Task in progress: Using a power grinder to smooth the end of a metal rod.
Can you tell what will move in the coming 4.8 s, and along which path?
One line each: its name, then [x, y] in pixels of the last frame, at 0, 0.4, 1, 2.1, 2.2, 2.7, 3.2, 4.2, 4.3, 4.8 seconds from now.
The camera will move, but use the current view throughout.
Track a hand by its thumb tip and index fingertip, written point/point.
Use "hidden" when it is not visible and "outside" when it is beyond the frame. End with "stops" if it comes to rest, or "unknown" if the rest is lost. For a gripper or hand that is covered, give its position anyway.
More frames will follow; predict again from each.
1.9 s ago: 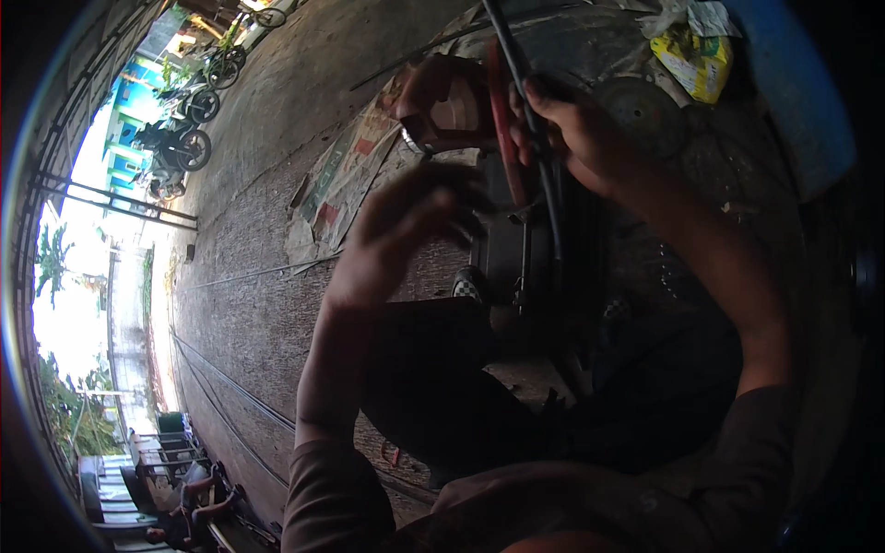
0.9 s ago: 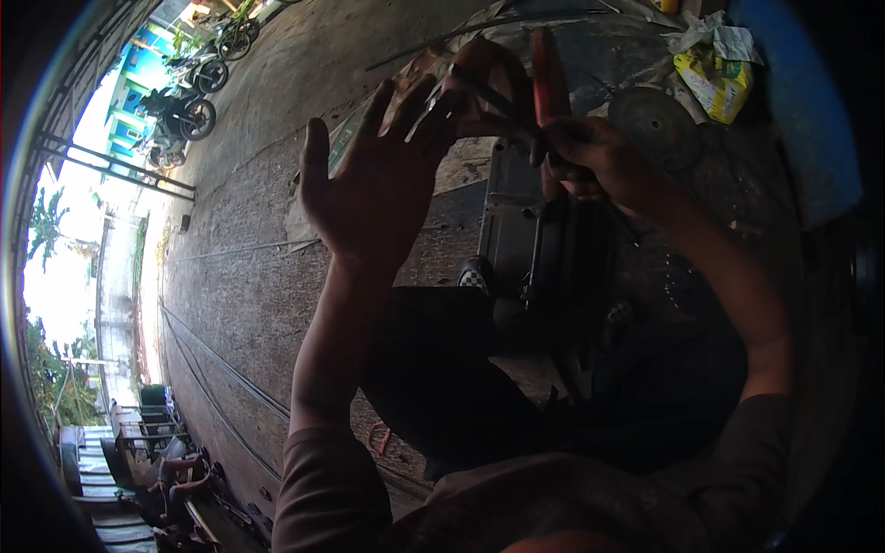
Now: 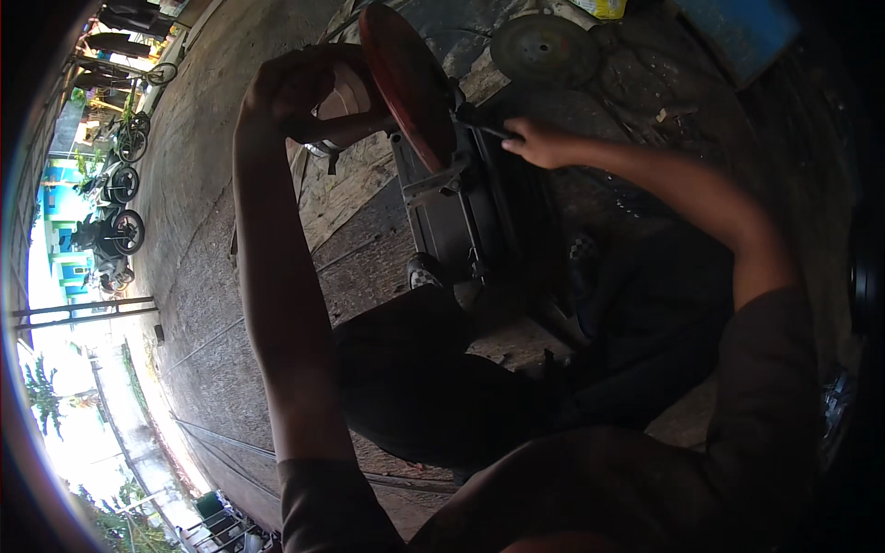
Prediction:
dark metal rod: [532, 147] [526, 177] [517, 183] [520, 173] [526, 170] [527, 169] [524, 161] [523, 181] [530, 183] [526, 191]
left hand: [328, 76]/[328, 67] [319, 89]/[310, 70] [317, 100]/[309, 68] [313, 93]/[304, 71] [321, 94]/[310, 70] [307, 73]/[309, 65] [304, 72]/[308, 64] [294, 77]/[300, 69] [291, 71]/[300, 65] [289, 66]/[301, 60]
right hand: [505, 139]/[509, 130] [478, 163]/[494, 170] [486, 177]/[485, 174] [489, 164]/[485, 149] [492, 165]/[485, 145] [499, 159]/[473, 130] [493, 152]/[483, 142] [475, 139]/[468, 157] [478, 139]/[470, 158] [481, 146]/[472, 164]

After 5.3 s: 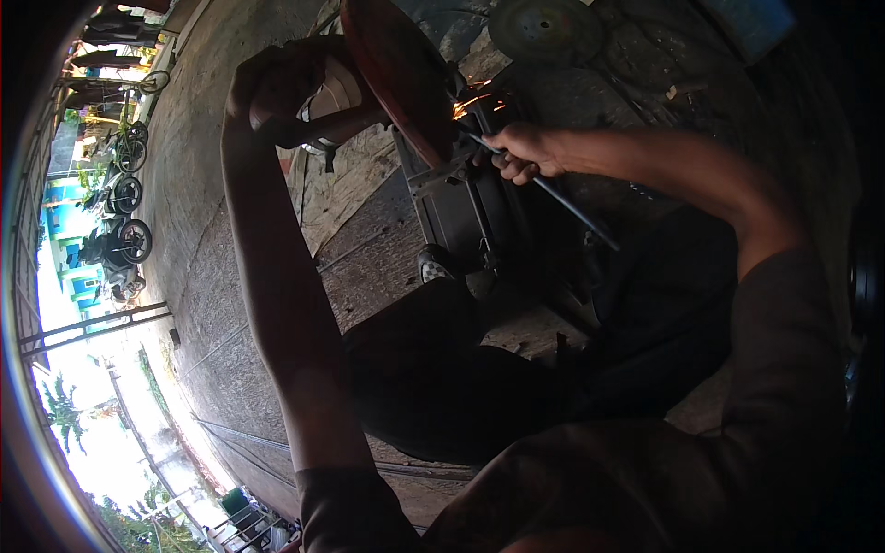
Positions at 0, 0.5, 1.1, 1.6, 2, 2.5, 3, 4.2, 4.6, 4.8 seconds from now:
dark metal rod: [541, 182] [536, 157] [540, 148] [534, 123] [451, 79] [458, 69] [498, 66] [506, 183] stops
left hand: [271, 68]/[283, 57] [272, 68]/[285, 53] [276, 72]/[291, 52] [283, 49]/[310, 47] [306, 55]/[326, 48] [302, 53]/[328, 45] [296, 51]/[322, 48] [306, 80]/[307, 75] [296, 72]/[303, 68] [290, 81]/[297, 69]
right hand: [485, 137]/[481, 160] [492, 143]/[496, 145] [515, 147]/[503, 136] [502, 129]/[496, 125] [447, 55]/[433, 76] [448, 24]/[430, 77] [461, 16]/[454, 65] [481, 150]/[487, 160] [479, 152]/[482, 159] [477, 151]/[482, 154]

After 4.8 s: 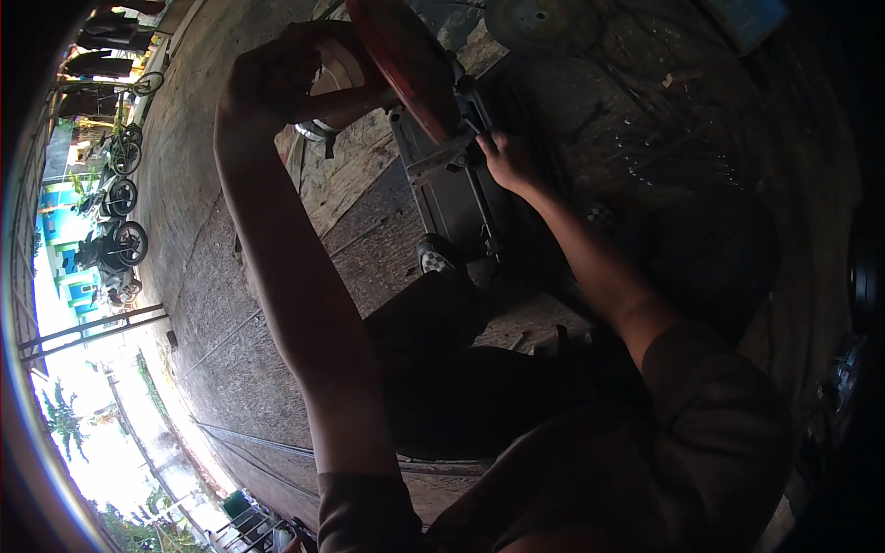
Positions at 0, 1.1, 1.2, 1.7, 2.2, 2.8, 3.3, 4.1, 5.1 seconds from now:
dark metal rod: [507, 169] [507, 178] [504, 178] [503, 174] [503, 182] [509, 174] [508, 187] [505, 182] [507, 176]
left hand: [292, 61]/[299, 50] [294, 62]/[308, 47] [294, 62]/[298, 52] [295, 61]/[299, 46] [288, 53]/[310, 51] [282, 50]/[305, 50] [292, 53]/[314, 49] [279, 52]/[306, 48] [296, 46]/[320, 39]

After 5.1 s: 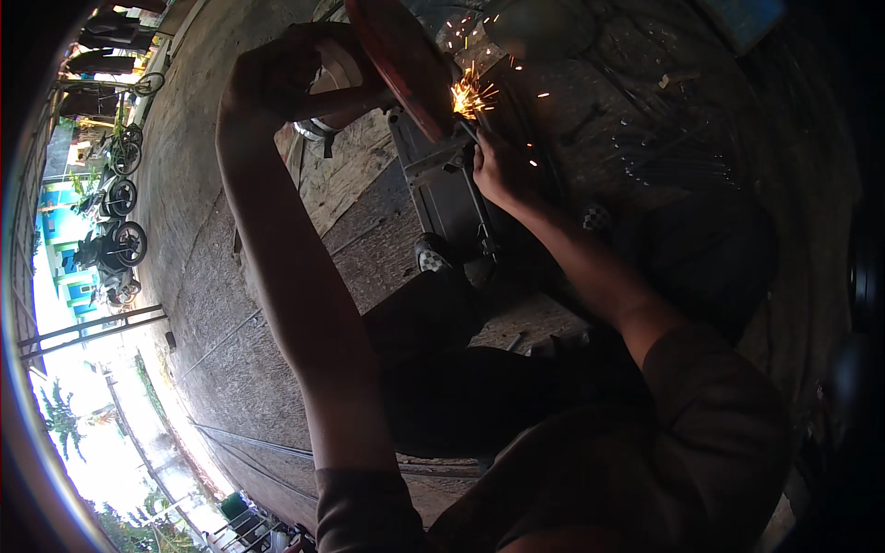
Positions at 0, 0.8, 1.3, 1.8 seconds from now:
left hand: [294, 46]/[317, 40] [279, 58]/[304, 50] stops

